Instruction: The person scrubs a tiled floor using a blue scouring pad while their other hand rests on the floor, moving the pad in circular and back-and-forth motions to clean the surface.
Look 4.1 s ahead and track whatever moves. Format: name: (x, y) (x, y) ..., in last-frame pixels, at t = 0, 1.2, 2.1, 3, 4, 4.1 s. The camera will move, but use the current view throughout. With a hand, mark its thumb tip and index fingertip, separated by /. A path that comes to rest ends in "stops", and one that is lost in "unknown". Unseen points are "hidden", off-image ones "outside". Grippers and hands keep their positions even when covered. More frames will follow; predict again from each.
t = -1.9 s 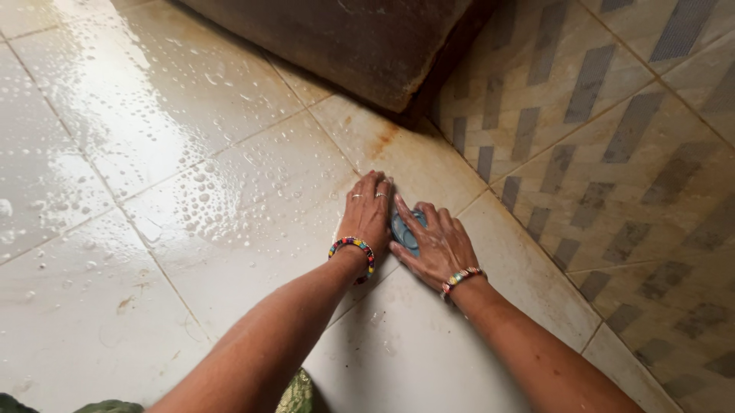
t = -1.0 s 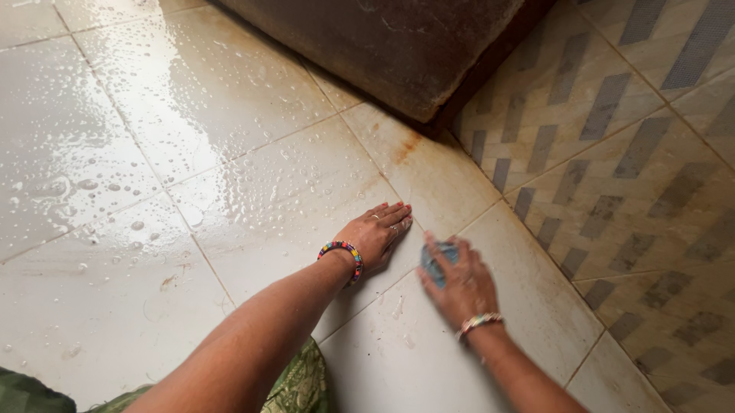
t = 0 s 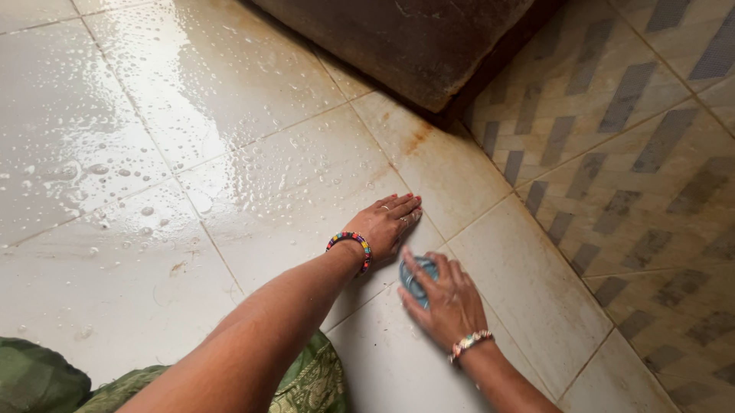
blue oval scouring pad: (420, 278) (458, 240) (492, 216) (491, 224) (507, 235) (545, 262)
left hand: (402, 237)/(419, 210) (404, 229)/(424, 207) (414, 232)/(433, 203) (429, 226)/(445, 200) stops
right hand: (405, 291)/(407, 245) (442, 248)/(449, 210) (472, 224)/(485, 192) (468, 229)/(485, 199) (484, 240)/(503, 214) (521, 261)/(547, 238)

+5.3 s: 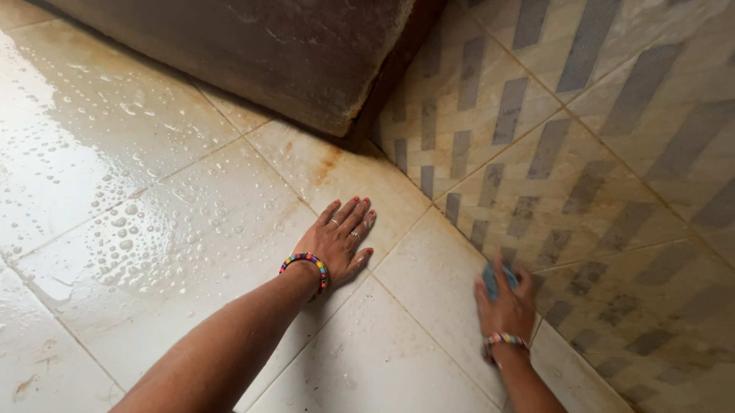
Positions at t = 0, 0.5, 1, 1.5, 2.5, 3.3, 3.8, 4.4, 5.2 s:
blue oval scouring pad: (500, 280) (472, 265) (444, 238) (511, 305) (471, 258) (425, 270) (423, 248) (398, 293) (402, 257)
left hand: (369, 251)/(372, 211) (370, 248)/(373, 208) (375, 243)/(375, 202) (376, 243)/(376, 202) (375, 243)/(375, 203) (377, 280)/(392, 246) (379, 270)/(396, 242) (376, 281)/(390, 249) (386, 240)/(396, 226)
right hand: (477, 282)/(496, 260) (451, 268)/(474, 247) (431, 248)/(440, 225) (496, 321)/(501, 298) (458, 275)/(467, 255) (406, 281)/(417, 257) (404, 254)/(426, 235) (380, 302)/(403, 275) (386, 267)/(420, 237)

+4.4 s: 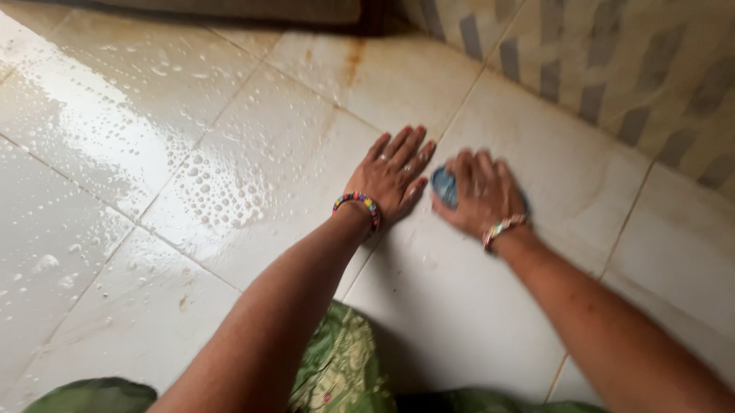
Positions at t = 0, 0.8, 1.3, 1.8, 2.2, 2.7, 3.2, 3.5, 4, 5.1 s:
blue oval scouring pad: (451, 187) (449, 147) (408, 211) (418, 200) (426, 193) (452, 212) (472, 139) (481, 195) (521, 205) (580, 269)
left hand: (424, 179)/(432, 141) (425, 133)/(434, 114) (383, 163)/(377, 166) (404, 95)/(395, 101) (402, 139)/(395, 144) (434, 162)/(427, 161) (457, 82)/(446, 86) (468, 139)/(455, 143) (512, 155)/(502, 155) (578, 218)/(564, 216)
right hand: (434, 201)/(453, 166) (434, 164)/(465, 118) (338, 212)/(345, 177) (354, 143)/(365, 112) (360, 191)/(365, 156) (386, 214)/(391, 176) (410, 137)/(418, 113) (414, 194)/(420, 154) (448, 207)/(455, 169) (495, 254)/(510, 214)

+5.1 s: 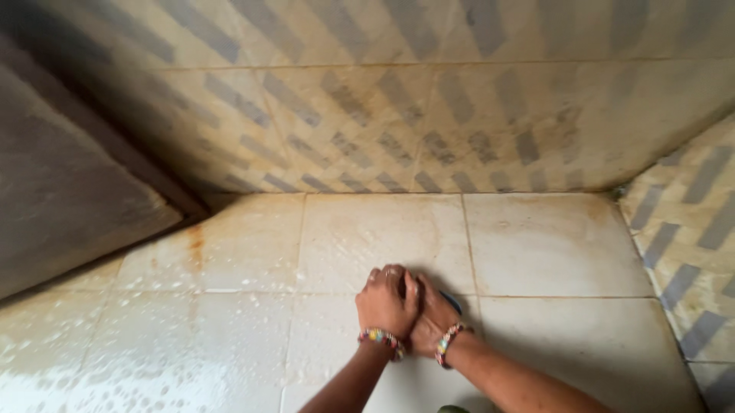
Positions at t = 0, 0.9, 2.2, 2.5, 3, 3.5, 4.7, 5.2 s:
blue oval scouring pad: (447, 303) (485, 257) (503, 225) (528, 282) (515, 263) (509, 195) (488, 203) (471, 283)
left hand: (408, 273)/(403, 275) (455, 228)/(448, 229) (467, 200)/(461, 203) (491, 252)/(487, 252) (519, 276)/(491, 237) (511, 262)/(489, 216) (462, 264)/(457, 230) (442, 263)/(441, 230)
right hand: (390, 331)/(381, 290) (431, 280)/(425, 243) (447, 254)/(442, 231) (458, 309)/(453, 271) (508, 286)/(505, 248) (497, 212)/(500, 183) (475, 215)/(486, 192) (462, 299)/(466, 266)

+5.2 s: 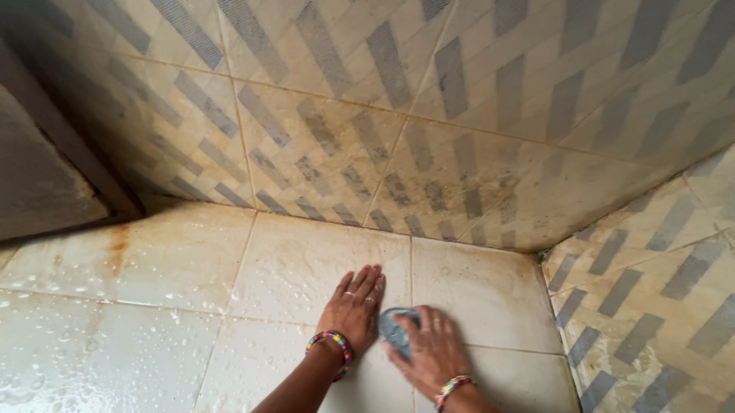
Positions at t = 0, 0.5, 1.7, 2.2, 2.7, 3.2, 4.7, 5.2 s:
blue oval scouring pad: (400, 329) (435, 268) (451, 253) (525, 296) (389, 264) (474, 253) (551, 278) (489, 305)
left hand: (375, 305)/(380, 273) (358, 297)/(351, 260) (361, 296)/(353, 256) (361, 295)/(352, 257) (365, 293)/(355, 255) (368, 294)/(359, 256) (369, 294)/(360, 255) (362, 289)/(352, 250)
right hand: (389, 344)/(397, 311) (422, 278)/(438, 256) (437, 263)/(453, 242) (506, 297)/(534, 287) (378, 280)/(385, 252) (463, 268)/(466, 247) (530, 282)/(547, 269) (469, 311)/(491, 297)

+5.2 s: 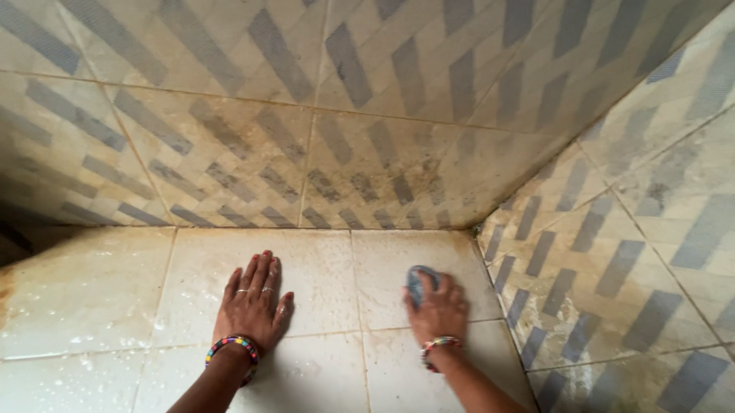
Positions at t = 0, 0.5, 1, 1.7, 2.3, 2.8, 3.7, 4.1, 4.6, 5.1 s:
blue oval scouring pad: (424, 285) (401, 244) (398, 257) (270, 317) (189, 325) (191, 243) (169, 298) (156, 252) (171, 272) (187, 292)
left hand: (290, 292)/(275, 252) (307, 280)/(291, 244) (377, 294)/(375, 260) (131, 345)/(120, 301) (122, 320)/(126, 274) (119, 319)/(116, 275) (135, 303)/(135, 266) (132, 298)/(126, 265) (155, 289)/(163, 291) (142, 277)/(134, 284)
right hand: (405, 294)/(425, 276) (385, 252)/(400, 232) (382, 267)/(399, 243) (258, 342)/(258, 303) (195, 351)/(170, 323) (194, 264)/(179, 242) (173, 320)/(159, 289) (151, 271)/(145, 238) (172, 363)/(177, 342) (135, 331)/(132, 302)

